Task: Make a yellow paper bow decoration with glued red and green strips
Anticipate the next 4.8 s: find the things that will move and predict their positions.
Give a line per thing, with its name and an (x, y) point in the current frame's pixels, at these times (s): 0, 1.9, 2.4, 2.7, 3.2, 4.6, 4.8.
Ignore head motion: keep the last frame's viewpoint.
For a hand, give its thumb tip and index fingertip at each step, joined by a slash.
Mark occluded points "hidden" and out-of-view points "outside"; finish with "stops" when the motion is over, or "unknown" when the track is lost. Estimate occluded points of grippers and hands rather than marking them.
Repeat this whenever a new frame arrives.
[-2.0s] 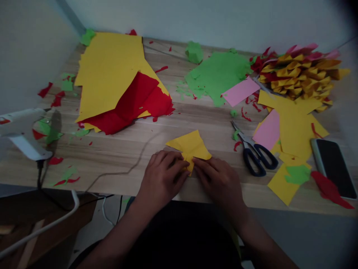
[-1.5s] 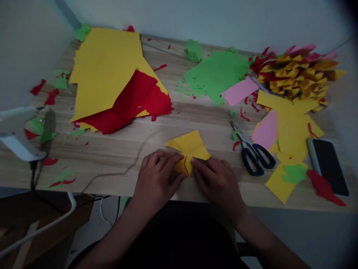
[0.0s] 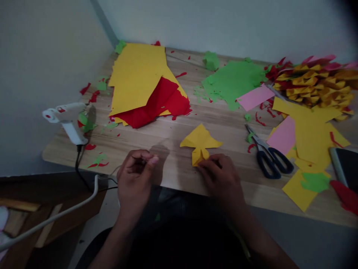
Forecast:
folded yellow paper bow: (200, 144) (205, 145) (205, 145) (209, 141) (209, 144) stops
white hot glue gun: (66, 117) hidden (302, 101) (269, 140) (241, 153) (235, 151) (239, 154)
left hand: (155, 156)/(148, 157) (121, 186)/(115, 188) (172, 167)/(165, 152) (209, 154)/(204, 146) (201, 151)/(201, 148) stops

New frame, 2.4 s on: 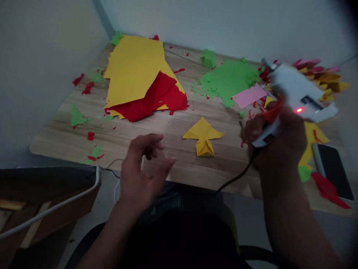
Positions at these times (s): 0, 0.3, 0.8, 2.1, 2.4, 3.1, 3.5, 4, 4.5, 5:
white hot glue gun: (292, 93) (262, 133) (236, 146) (230, 144) (234, 146) (230, 146) (229, 143) (251, 144) (249, 142) (248, 139)
left hand: (170, 157)/(164, 142) (206, 148)/(201, 140) (197, 145)/(197, 142) (195, 144)/(196, 143) (196, 145)/(197, 143) (196, 144)/(197, 142) (196, 143)/(197, 142) (201, 158)/(201, 151) (198, 157)/(201, 153) (198, 155)/(203, 151)
right hand: (278, 107)/(268, 114) (247, 138)/(244, 148) (228, 154)/(228, 156) (222, 152)/(224, 157) (226, 154)/(230, 162) (222, 154)/(230, 165) (222, 153)/(233, 164) (245, 151)/(236, 149) unknown

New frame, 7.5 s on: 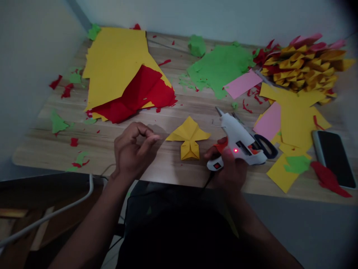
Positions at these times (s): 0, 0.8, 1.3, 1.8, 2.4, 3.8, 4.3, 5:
white hot glue gun: (237, 139) (231, 150) (233, 174) (218, 168) (220, 165) hidden (233, 171) (221, 141)
left hand: (158, 134)/(151, 140) (186, 159)/(186, 152) (185, 158)/(185, 153) (182, 157)/(184, 156) (182, 158)/(187, 151) (184, 159)/(188, 153) (188, 166)/(188, 152) (188, 152)/(188, 147)
right hand: (222, 147)/(218, 144) (216, 160)/(211, 159) (221, 182)/(221, 184) (211, 176)/(210, 179) (211, 176)/(217, 186) unknown

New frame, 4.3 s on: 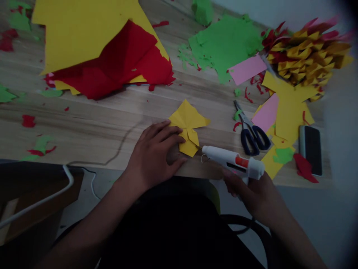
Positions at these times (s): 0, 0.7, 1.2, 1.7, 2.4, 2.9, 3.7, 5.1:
white hot glue gun: (233, 162) (224, 131) (231, 133) (232, 133) (236, 134) (241, 133) (253, 145) (236, 150)
left hand: (184, 156)/(184, 142) (185, 141)/(185, 136) (183, 145)/(184, 138) (187, 148)/(187, 138) (186, 141)/(187, 141) (184, 158)/(194, 146) (177, 145)/(181, 144) (177, 153)/(187, 139)
right hand: (224, 172)/(232, 188) (208, 143)/(199, 142) (212, 143)/(202, 140) (217, 143)/(211, 141) (218, 143)/(212, 142) (225, 144)/(217, 141) (240, 151)/(227, 150) (218, 158)/(209, 159)

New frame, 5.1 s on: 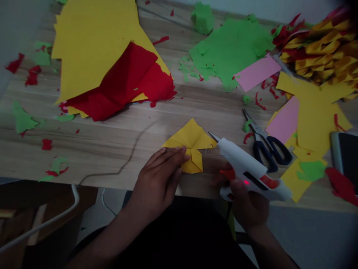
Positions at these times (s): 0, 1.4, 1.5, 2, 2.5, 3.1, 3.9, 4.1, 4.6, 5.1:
folded yellow paper bow: (191, 146) (171, 155) (170, 155) (171, 154) stops
white hot glue gun: (247, 169) (242, 168) (242, 168) (243, 168) (220, 158) (224, 183) (205, 189) (204, 190) (203, 189) (208, 185)
left hand: (181, 173)/(191, 158) (139, 150)/(138, 153) (138, 147)/(138, 147) (132, 149)/(133, 151) (136, 150)/(130, 166) (170, 176)/(172, 165) (165, 169)/(172, 164) (166, 170)/(171, 164) (163, 168)/(170, 157) (163, 168)/(170, 157)
right hand: (227, 178)/(217, 177) (224, 178)/(215, 184) (225, 179)/(215, 184) (225, 178)/(214, 184) (204, 170)/(195, 170) (207, 191)/(209, 198) (196, 200)/(205, 209) (194, 201)/(203, 210) (195, 200)/(199, 204) (198, 196)/(204, 203)

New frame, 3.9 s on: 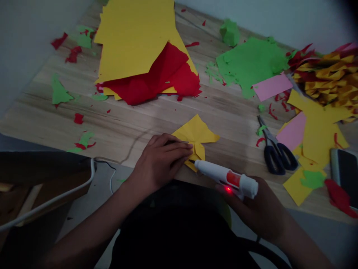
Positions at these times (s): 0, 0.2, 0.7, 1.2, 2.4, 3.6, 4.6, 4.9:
white hot glue gun: (226, 177) (225, 178) (225, 176) (228, 174) (238, 177) (231, 173) (253, 167) (263, 173)
left hand: (186, 156)/(193, 152) (187, 157)/(192, 153) (184, 155)/(192, 146) (184, 156)/(192, 146) (186, 155)/(193, 146) (184, 155)/(192, 146) (184, 155)/(191, 143) (182, 155)/(187, 143)
right hand: (218, 185)/(223, 195) (216, 186)/(223, 195) (217, 184)/(218, 190) (220, 182)/(221, 191) (228, 184)/(227, 191) (221, 181)/(218, 186) (241, 202)/(229, 181) (251, 206)/(240, 185)

